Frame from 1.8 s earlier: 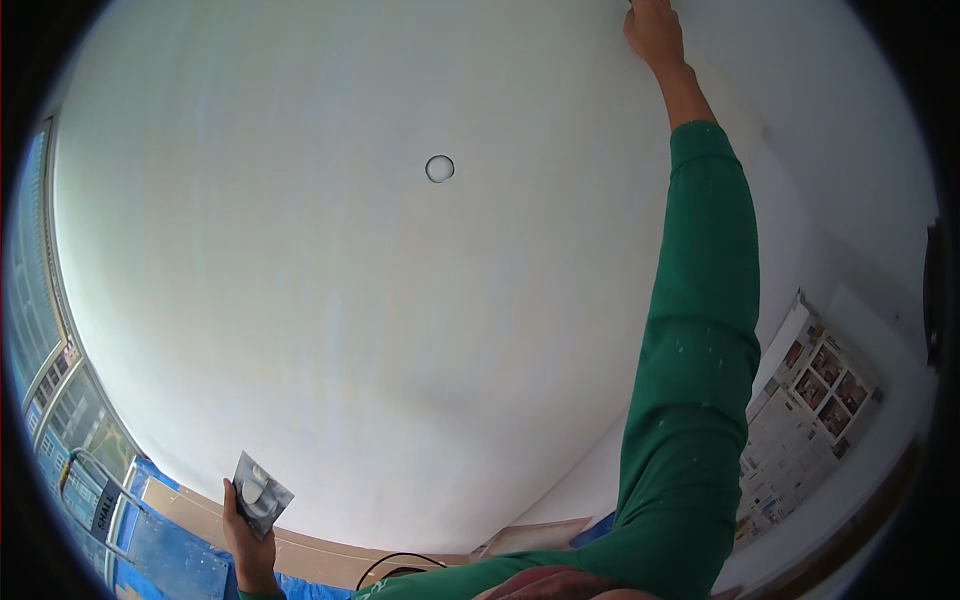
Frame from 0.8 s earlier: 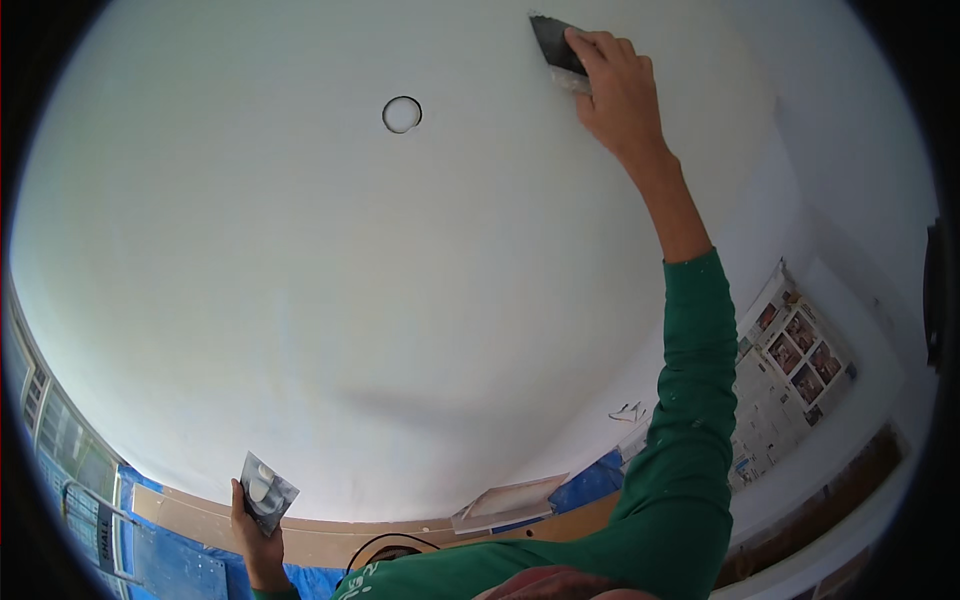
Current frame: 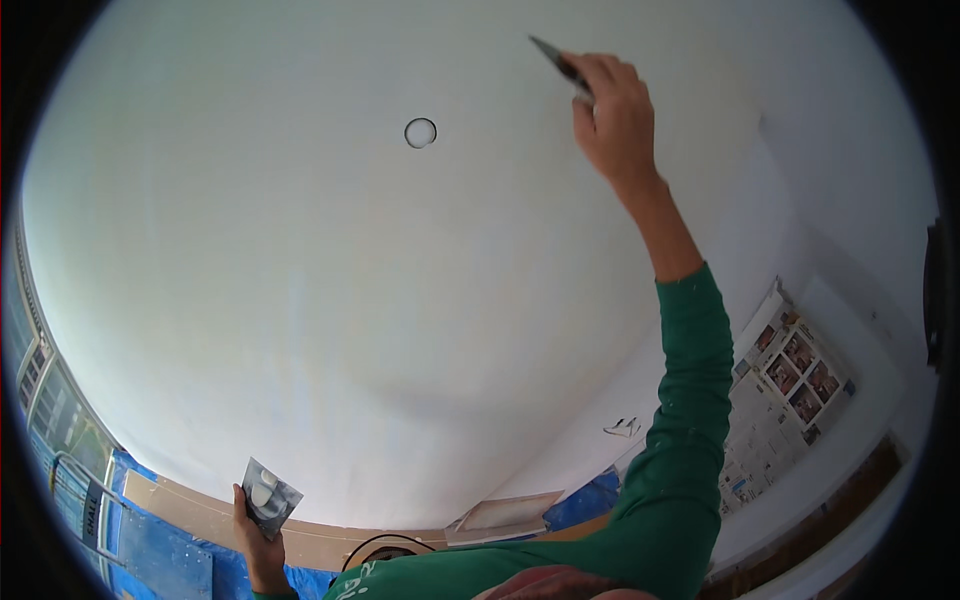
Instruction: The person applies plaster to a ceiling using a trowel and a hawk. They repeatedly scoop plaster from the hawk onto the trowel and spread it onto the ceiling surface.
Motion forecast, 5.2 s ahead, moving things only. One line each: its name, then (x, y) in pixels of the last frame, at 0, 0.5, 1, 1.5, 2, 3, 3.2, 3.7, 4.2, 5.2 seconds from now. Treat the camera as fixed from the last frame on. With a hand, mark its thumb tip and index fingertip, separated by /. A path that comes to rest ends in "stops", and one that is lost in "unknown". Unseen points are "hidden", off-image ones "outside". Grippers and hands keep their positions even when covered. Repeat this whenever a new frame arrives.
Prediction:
wide metal scraper with plaster-crusted grip: (564, 67) (569, 11) outside (422, 224) (343, 462) (395, 429) (398, 424) (388, 478) (393, 383) hidden
metal scraper with dark handle: (269, 498) (281, 505) (283, 495) (290, 490) (300, 482) (335, 404) (362, 433) (325, 453) (280, 427) hidden
left hand: (232, 486)/(253, 479) (249, 506)/(266, 493) (248, 487)/(268, 478) (254, 475)/(279, 469) (258, 450)/(296, 447) (297, 417)/(326, 420) (348, 431)/(351, 448) (278, 420)/(329, 422) (270, 453)/(270, 410) (276, 591)/(267, 594)
right hand: (584, 94)/(569, 60) outside outside (447, 246)/(426, 209) (357, 488)/(330, 475) (415, 428)/(412, 420) (417, 420)/(412, 413) (397, 484)/(387, 484) (420, 372)/(407, 364) outside

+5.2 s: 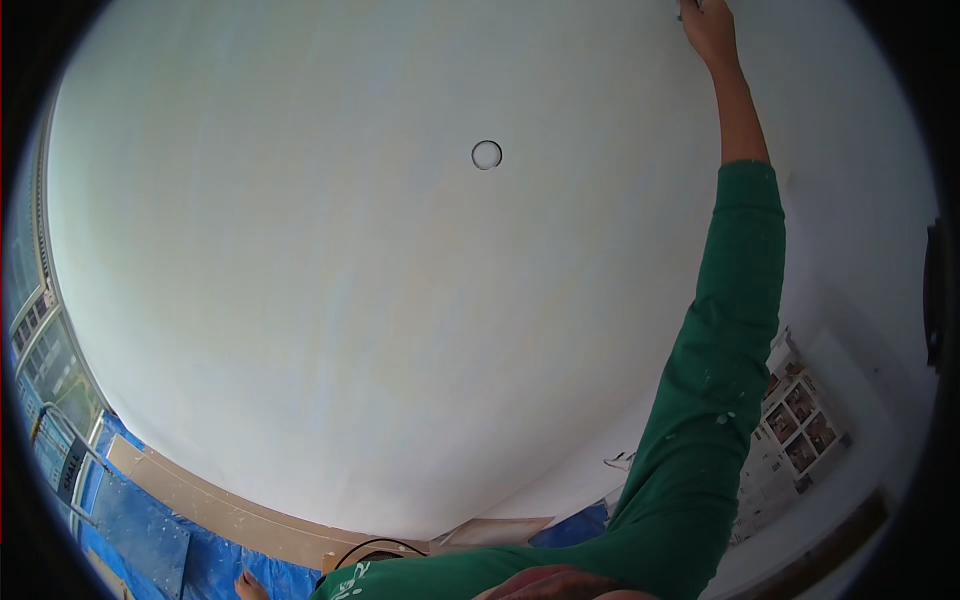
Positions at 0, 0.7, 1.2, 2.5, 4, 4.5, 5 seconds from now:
wide metal scraper with plaster-crusted grip: hidden hidden (634, 14) (409, 370) hidden (457, 150) (309, 439)
metal scraper with dark handle: hidden hidden (262, 571) (342, 370) (266, 477) (273, 482) (276, 460)
left hand: (253, 579)/(243, 580) (253, 571)/(252, 576) (249, 550)/(249, 554) (300, 331)/(359, 325) (231, 469)/(248, 456) (241, 471)/(259, 460) (239, 432)/(275, 425)
right hand: outside outside (627, 12)/(623, 3) (432, 390)/(396, 376) outside (469, 178)/(465, 139) (341, 463)/(294, 445)

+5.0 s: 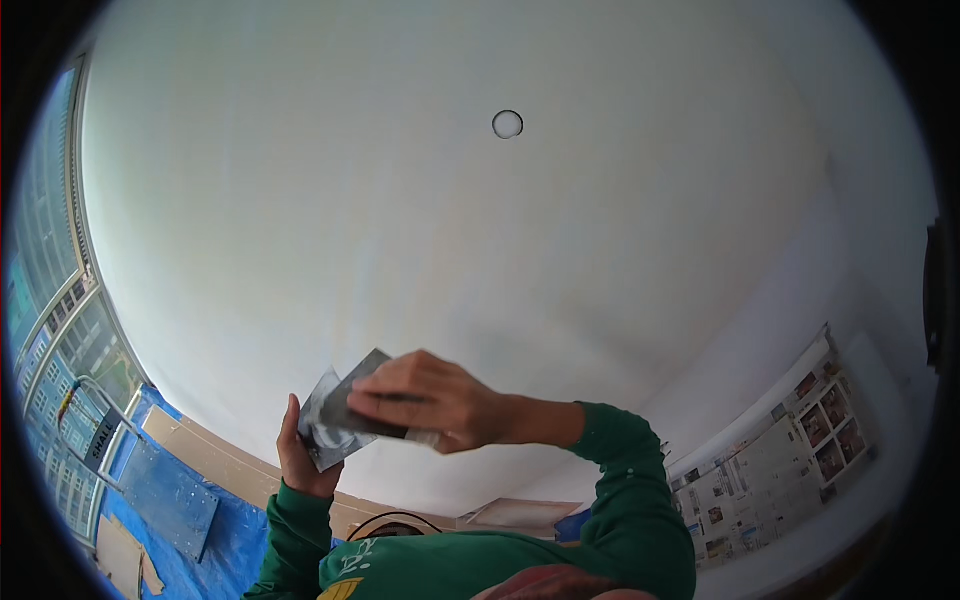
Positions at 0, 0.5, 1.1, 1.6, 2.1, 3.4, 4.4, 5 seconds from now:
wide metal scraper with plaster-crusted grip: (370, 396) (444, 292) (427, 339) hidden hidden (507, 115) (458, 180) outside
metal scraper with dark handle: (326, 424) (317, 362) (346, 352) (298, 454) (296, 487) (307, 450) (289, 417) (287, 469)
left hand: (290, 396)/(327, 389) (242, 372)/(287, 341) (354, 398)/(352, 359) (298, 467)/(291, 447) (288, 492)/(286, 485) (298, 457)/(299, 448) (216, 381)/(262, 357) (250, 463)/(270, 447)
right hand: (400, 423)/(357, 401) (457, 309)/(443, 282) (456, 302)/(426, 303) outside outside (518, 139)/(513, 105) (481, 201)/(443, 178) outside

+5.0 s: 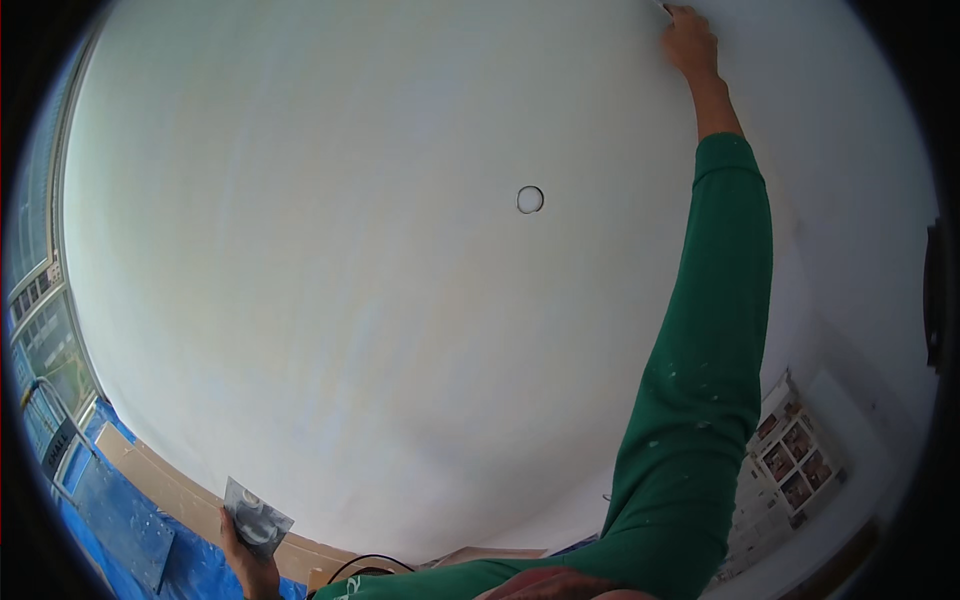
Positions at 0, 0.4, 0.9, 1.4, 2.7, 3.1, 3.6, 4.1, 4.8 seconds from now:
wide metal scraper with plaster-crusted grip: (665, 9) (660, 19) (544, 157) (610, 86) (465, 157) (437, 274) (390, 511) (449, 457) (609, 284)
metal scraper with dark handle: (255, 519) (251, 511) (255, 509) (253, 514) (255, 517) (251, 523) (326, 484) (359, 437) (323, 502)
left hand: (217, 511)/(236, 495) (216, 510)/(231, 491) (219, 498)/(239, 485) (218, 509)/(234, 494) (222, 512)/(238, 498) (217, 517)/(234, 504) (296, 456)/(340, 457) (346, 479)/(340, 415) (319, 524)/(320, 501)
right hand: (678, 27)/(671, 9) (670, 31)/(663, 16) (560, 195)/(559, 146) (622, 119)/(615, 88) (483, 184)/(483, 153) (454, 293)/(446, 266) (401, 529)/(379, 516) (487, 438)/(465, 429) (610, 301)/(613, 274)

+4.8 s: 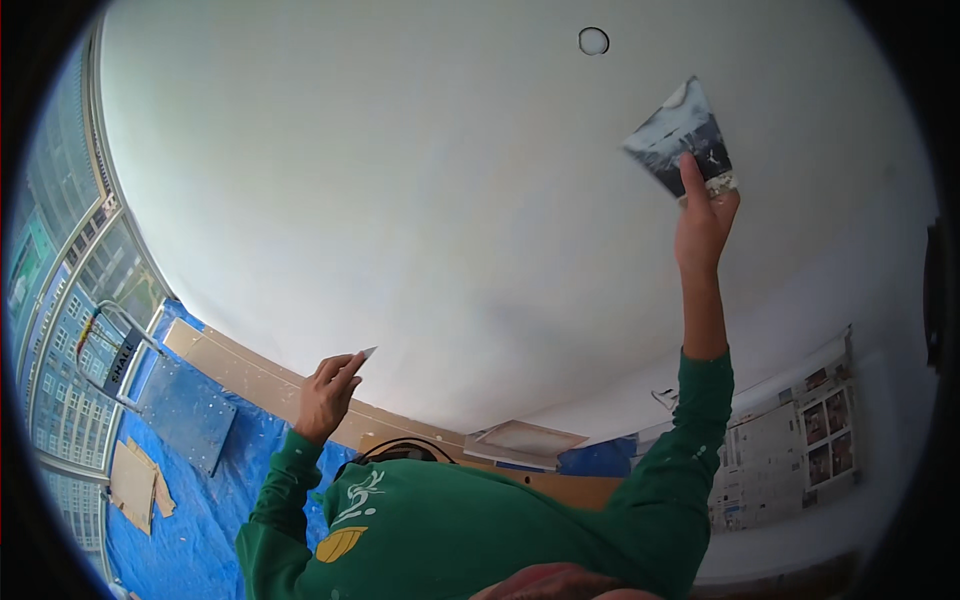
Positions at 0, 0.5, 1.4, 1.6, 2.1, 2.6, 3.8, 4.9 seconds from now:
wide metal scraper with plaster-crusted grip: (684, 141) (632, 82) (592, 84) (585, 73) (546, 102) (539, 107) (662, 11) (547, 90)
metal scraper with dark handle: (365, 355) (326, 395) (326, 391) (323, 390) (327, 390) (332, 384) (342, 350) (337, 361)
left hand: (358, 380)/(360, 355) (322, 407)/(321, 391) (319, 399)/(320, 386) (314, 398)/(316, 385) (318, 399)/(318, 386) (323, 391)/(325, 380) (298, 325)/(330, 310) (300, 340)/(327, 327)
right hand: (684, 160)/(689, 131) (643, 97)/(621, 75) (609, 113)/(604, 76) (593, 96)/(595, 62) (569, 123)/(562, 86) (556, 129)/(550, 94) (681, 37)/outside (558, 113)/(559, 77)

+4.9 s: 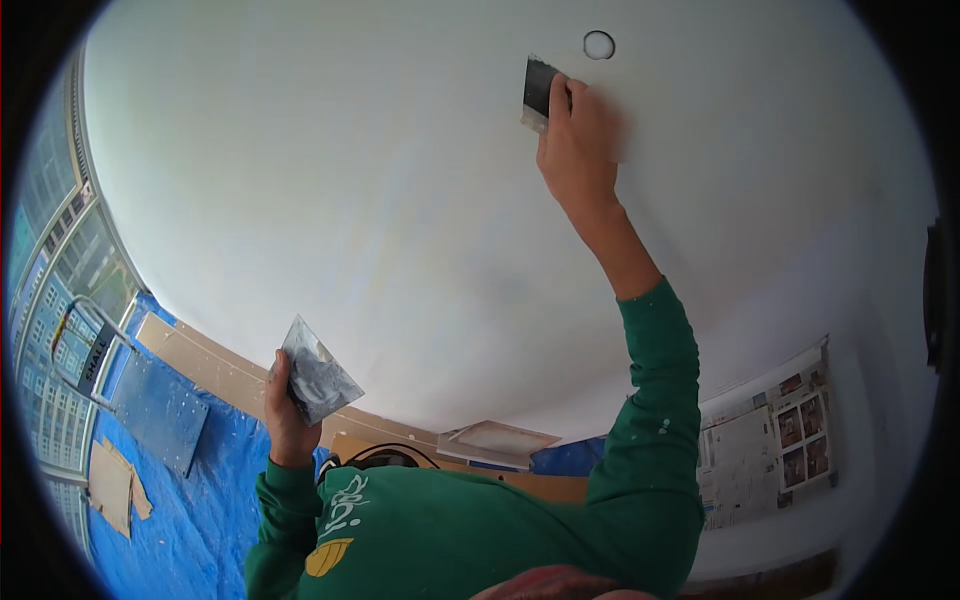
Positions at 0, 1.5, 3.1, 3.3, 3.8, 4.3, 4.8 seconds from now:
wide metal scraper with plaster-crusted grip: (546, 94) (533, 445) (500, 582) (497, 583) (495, 583) (495, 583) (509, 532)
metal scraper with dark handle: (315, 374) (476, 342) (516, 540) (515, 540) (516, 544) (514, 550) (504, 579)
left hand: (276, 352)/(304, 337) (464, 295)/(484, 319) (532, 524)/(515, 528) (534, 527)/(513, 527) (536, 534)/(517, 527) (530, 537)/(510, 535) (518, 566)/(504, 564)
right hand: (556, 120)/(560, 82) (521, 441)/(517, 454) (494, 566)/(484, 571) (489, 567)/(481, 573) (490, 563)/(481, 569) (491, 561)/(477, 567) (511, 544)/(493, 545)

